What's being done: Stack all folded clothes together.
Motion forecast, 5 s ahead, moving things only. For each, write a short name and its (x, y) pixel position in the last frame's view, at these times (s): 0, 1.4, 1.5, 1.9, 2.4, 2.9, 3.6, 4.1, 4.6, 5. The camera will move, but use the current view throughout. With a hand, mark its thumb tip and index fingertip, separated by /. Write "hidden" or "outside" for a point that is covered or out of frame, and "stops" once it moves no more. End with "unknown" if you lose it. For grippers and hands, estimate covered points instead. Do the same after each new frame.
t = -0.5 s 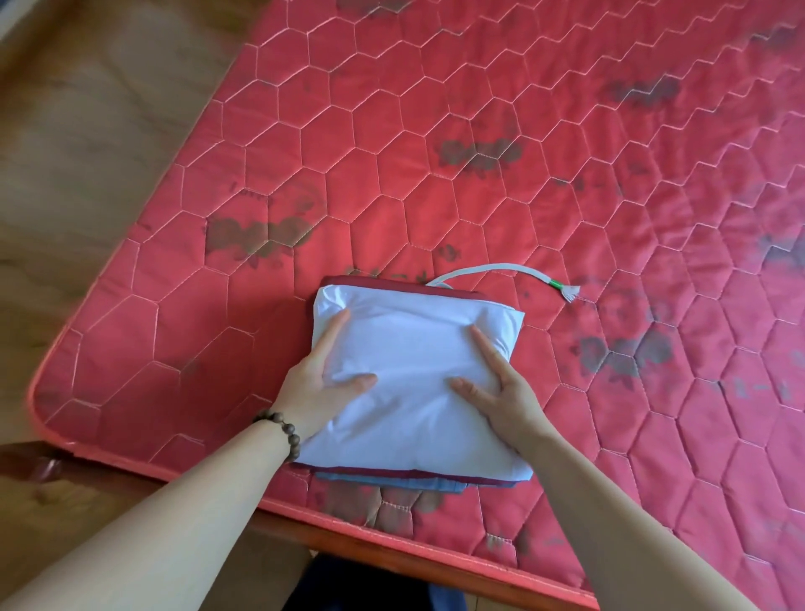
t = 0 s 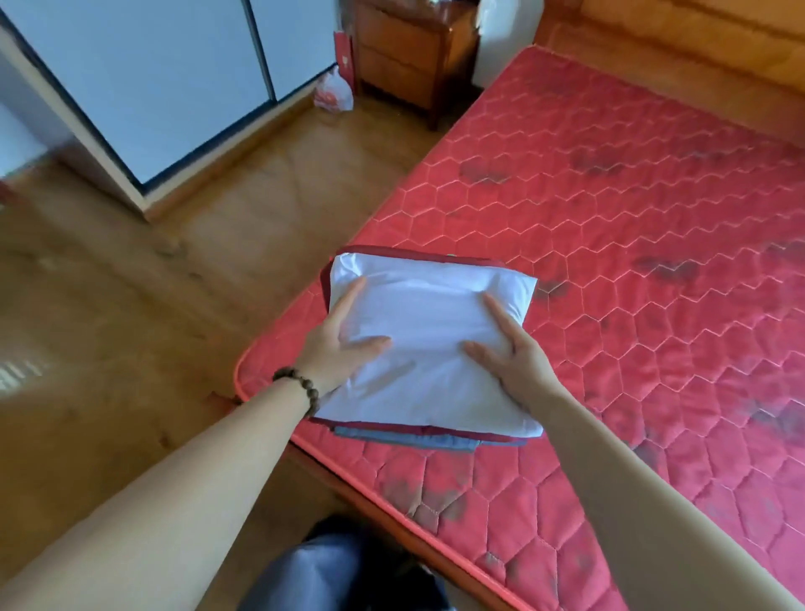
stack of folded clothes with white top: (430, 346) (148, 19) (193, 3) outside outside outside (536, 19) (534, 69) stops
left hand: (390, 336)/(368, 273) outside outside outside outside outside (543, 11)/(570, 9) (539, 61)/(563, 60) (546, 66)/(558, 73) (537, 76)/(556, 76)
right hand: (463, 343)/(482, 292) (174, 2)/outside outside outside outside outside (536, 24)/(557, 31) (531, 75)/(547, 83) (538, 78)/(555, 77) (531, 83)/(545, 90)

